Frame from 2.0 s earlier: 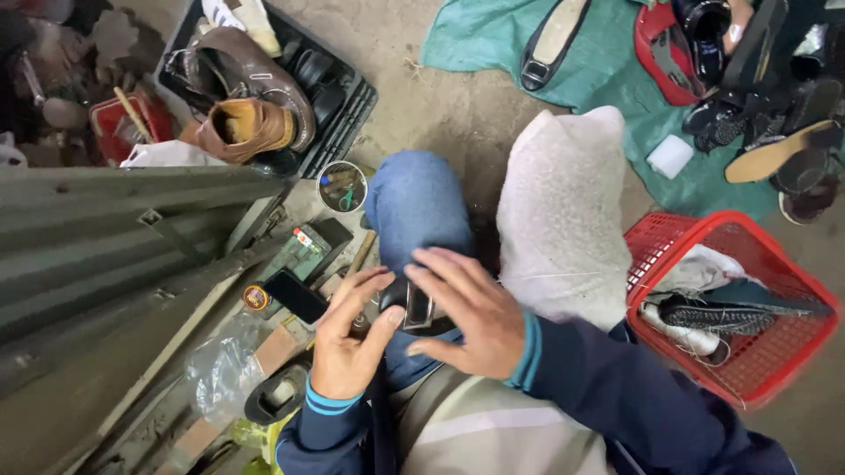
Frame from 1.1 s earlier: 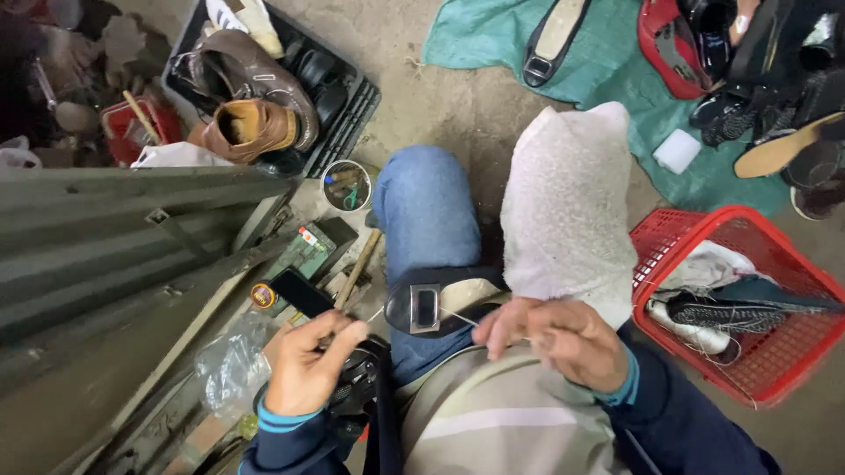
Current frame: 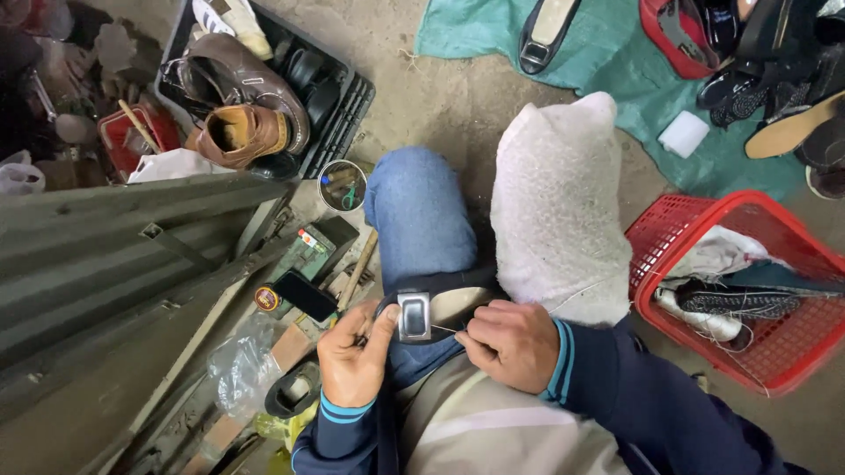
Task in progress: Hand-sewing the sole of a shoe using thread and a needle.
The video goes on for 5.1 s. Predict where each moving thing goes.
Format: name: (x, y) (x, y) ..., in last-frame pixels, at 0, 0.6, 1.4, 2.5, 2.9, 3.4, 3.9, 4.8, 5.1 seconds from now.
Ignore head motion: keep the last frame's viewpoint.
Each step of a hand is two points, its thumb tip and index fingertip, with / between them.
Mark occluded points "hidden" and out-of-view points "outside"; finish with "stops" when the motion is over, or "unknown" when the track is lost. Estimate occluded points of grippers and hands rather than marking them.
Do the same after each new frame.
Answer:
black flat shoe with silver buckle: (436, 310) (418, 306) (466, 289) (542, 310) (522, 306) (514, 307) (513, 311) (513, 307) (504, 294)
sewing awl with hooked needle: (359, 339) (310, 318) (350, 310) (498, 300) (496, 292) (484, 290) (473, 296) (470, 304) (434, 313)
white sewing thread: (446, 329) (362, 303) (422, 295) (458, 298) (459, 292) (451, 289) (449, 294) (444, 297) (421, 294)
left hand: (394, 316)/(391, 310) (334, 308)/(319, 277) (360, 330)/(351, 290) (488, 337)/(494, 304) (484, 333)/(489, 298) (471, 328)/(477, 296) (460, 336)/(468, 302) (452, 340)/(460, 308) (416, 350)/(424, 319)
right hand: (465, 333)/(487, 346) (414, 359)/(401, 286) (492, 325)/(442, 255) (565, 272)/(490, 267) (535, 258)/(481, 264) (520, 244)/(463, 258) (529, 266)/(458, 261) (518, 276)/(464, 259) (491, 303)/(454, 267)

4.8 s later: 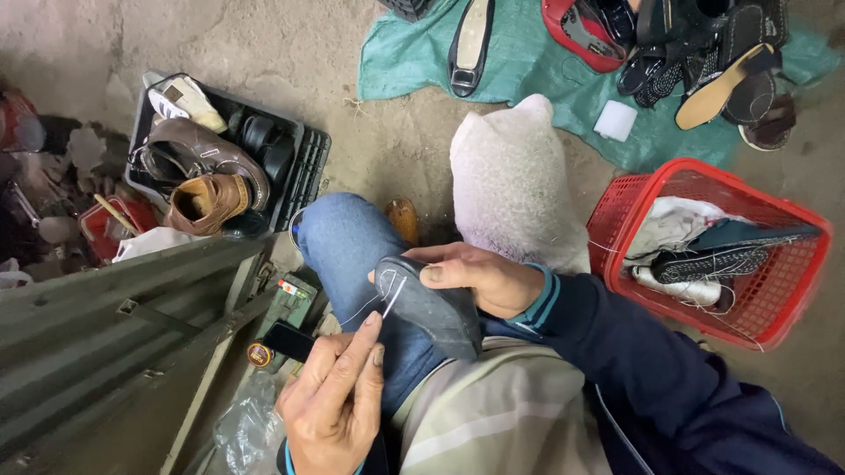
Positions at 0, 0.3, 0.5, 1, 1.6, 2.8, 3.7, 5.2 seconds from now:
black flat shoe with silver buckle: (429, 307) (420, 298) (406, 303) (378, 291) (410, 282) (412, 283) (381, 312) (389, 293)
sewing awl with hooked needle: (385, 313) (363, 328) (349, 335) (344, 335) (393, 310) (399, 311) (367, 348) (346, 353)
white sewing thread: (359, 311) (348, 314) (343, 314) (333, 308) (363, 299) (367, 306) (370, 317) (412, 314)
left hand: (376, 350)/(373, 318) (352, 367)/(353, 336) (339, 376)/(343, 343) (327, 375)/(336, 340) (370, 354)/(388, 313) (389, 340)/(404, 309) (350, 378)/(369, 353) (332, 378)/(346, 358)
right hand: (429, 278)/(385, 274) (411, 308)/(377, 283) (395, 321)/(362, 290) (386, 320)/(356, 283) (421, 312)/(390, 275) (421, 316)/(391, 279) (379, 346)/(353, 306) (449, 316)/(444, 319)

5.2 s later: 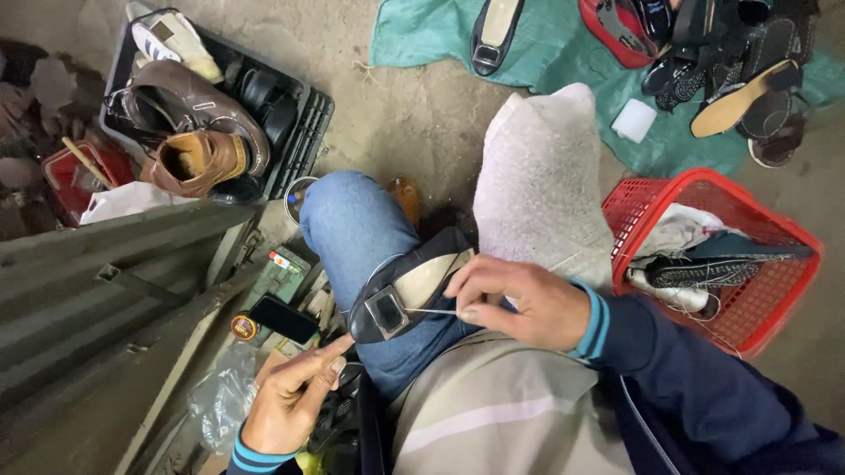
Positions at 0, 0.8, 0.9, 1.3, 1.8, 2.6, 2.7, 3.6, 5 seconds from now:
sewing awl with hooked needle: (350, 343) (350, 343) (351, 341) hidden hidden hidden hidden hidden (347, 326)
white sewing thread: (433, 311) (404, 292) (398, 291) (394, 258) (401, 262) (409, 271) (409, 271) (412, 273) (411, 293)
left hand: (335, 369)/(349, 348) (342, 364)/(351, 342) (343, 361)/(351, 340) (341, 360)/(349, 341) (337, 358)/(344, 343) (331, 357)/(349, 339) (331, 358)/(346, 344) (337, 345)/(358, 333) (343, 334)/(350, 316)
right hand: (473, 317)/(469, 320) (409, 299)/(399, 307) (406, 296)/(393, 297) (410, 322)/(395, 305) (401, 316)/(390, 316) (394, 322)/(382, 326) (394, 322)/(380, 327) (398, 327)/(375, 327) (435, 298)/(424, 294)

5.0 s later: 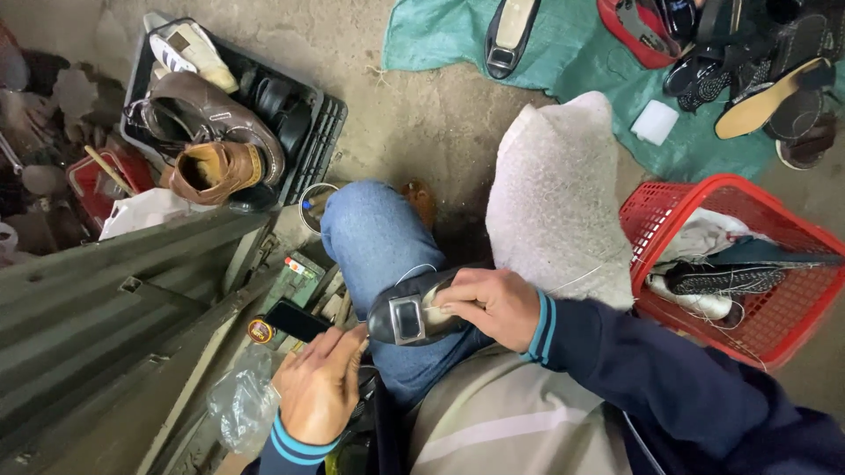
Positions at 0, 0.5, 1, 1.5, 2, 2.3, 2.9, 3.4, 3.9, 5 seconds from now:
black flat shoe with silver buckle: (422, 310) (419, 307) (416, 311) (446, 300) (462, 297) (456, 301) (452, 296) (460, 315) (456, 307) (425, 311)
sewing awl with hooked needle: (362, 336) (354, 331) (302, 353) (389, 326) (378, 318) (389, 349) (370, 377) (387, 369) hidden (341, 315)
white sewing thread: (425, 303) (428, 308) (344, 329) (474, 313) (414, 297) (414, 317) (414, 329) (424, 334) (387, 338) (437, 320)
left hand: (358, 345)/(365, 326) (375, 335)/(348, 348) (343, 359)/(305, 312) (428, 336)/(398, 266) (383, 330)/(363, 301) (420, 344)/(411, 326) (418, 381)/(392, 330) (414, 370)/(415, 378) (305, 384)/(309, 411) (388, 321)/(355, 270)
right hand: (449, 309)/(438, 305) (443, 312)/(433, 311) (433, 313)/(428, 309) (503, 322)/(503, 321) (534, 298)/(514, 274) (433, 366)/(418, 305) (433, 326)/(433, 320) (436, 340)/(427, 293) (437, 334)/(432, 270) (490, 310)/(451, 314)

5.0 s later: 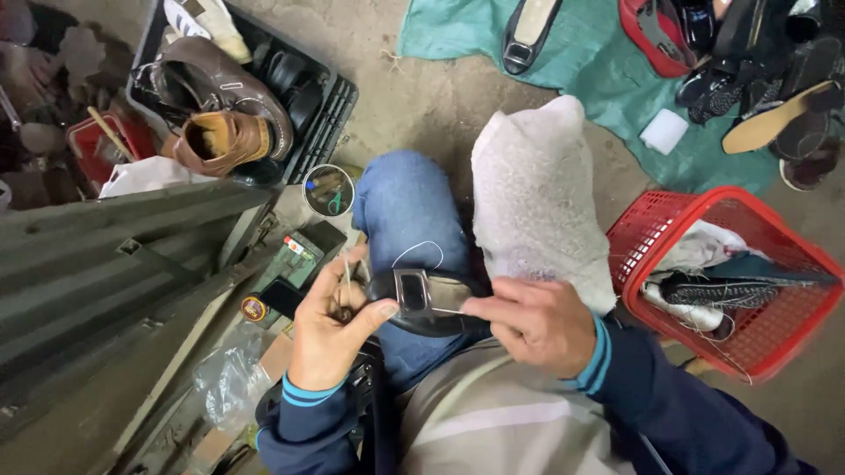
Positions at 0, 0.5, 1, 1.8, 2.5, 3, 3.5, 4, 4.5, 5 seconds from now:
black flat shoe with silver buckle: (429, 301) (440, 298) (418, 296) (481, 265) (484, 248) (426, 273) (443, 281) (448, 274) (445, 268) (463, 255)
sewing awl with hooked needle: (345, 297) (340, 306) (288, 324) (440, 316) (325, 337) (264, 348) (366, 281) (371, 289) hidden hidden
white sewing thread: (442, 310) (522, 278) (372, 298) (451, 251) (413, 287) (382, 259) (475, 290) (512, 280) (370, 283) (421, 254)
left hand: (392, 307)/(362, 253) (385, 301)/(371, 274) (337, 291)/(347, 320) (427, 280)/(428, 242) (334, 383)/(335, 386) (288, 341)/(271, 310) (422, 275)/(414, 240) (420, 288)/(399, 249) (295, 301)/(290, 322) (457, 260)/(441, 219)
right hand: (496, 304)/(457, 305) (606, 250)/(619, 211) (410, 318)/(375, 268) (479, 286)/(451, 213) (468, 254)/(471, 184) (413, 307)/(410, 234) (501, 296)/(532, 328) (656, 285)/(646, 345) (473, 284)/(465, 277) (487, 277)/(495, 286)

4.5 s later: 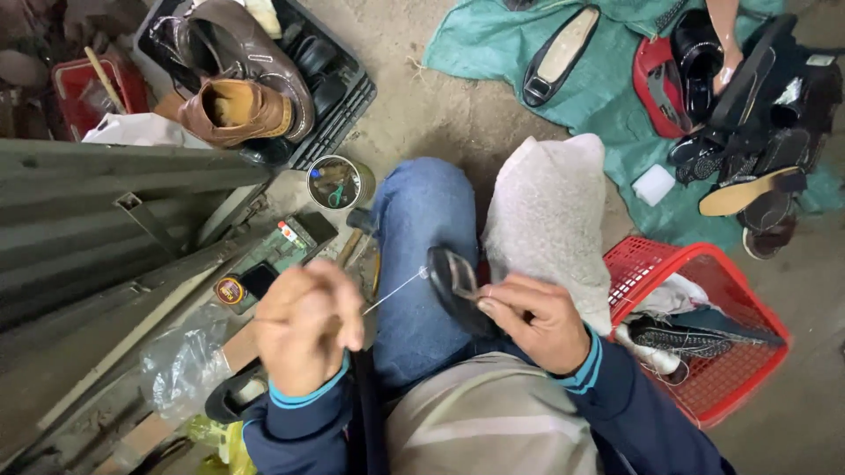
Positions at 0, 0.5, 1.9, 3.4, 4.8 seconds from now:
black flat shoe with silver buckle: (459, 288) (478, 277) (476, 280) (465, 272) (528, 299)
sewing awl with hooked needle: hidden hidden (330, 277) (338, 304) (511, 284)
white sewing thread: (393, 292) (439, 270) (434, 266) (398, 254) (511, 255)
left hand: (323, 298)/(314, 319) (478, 282)/(467, 240) (383, 260)/(392, 286) (357, 308)/(336, 262) (488, 320)/(508, 292)
right hand: (487, 308)/(481, 300) (498, 303)/(505, 313) (513, 314)/(496, 291) (449, 306)/(454, 233) (562, 255)/(503, 224)

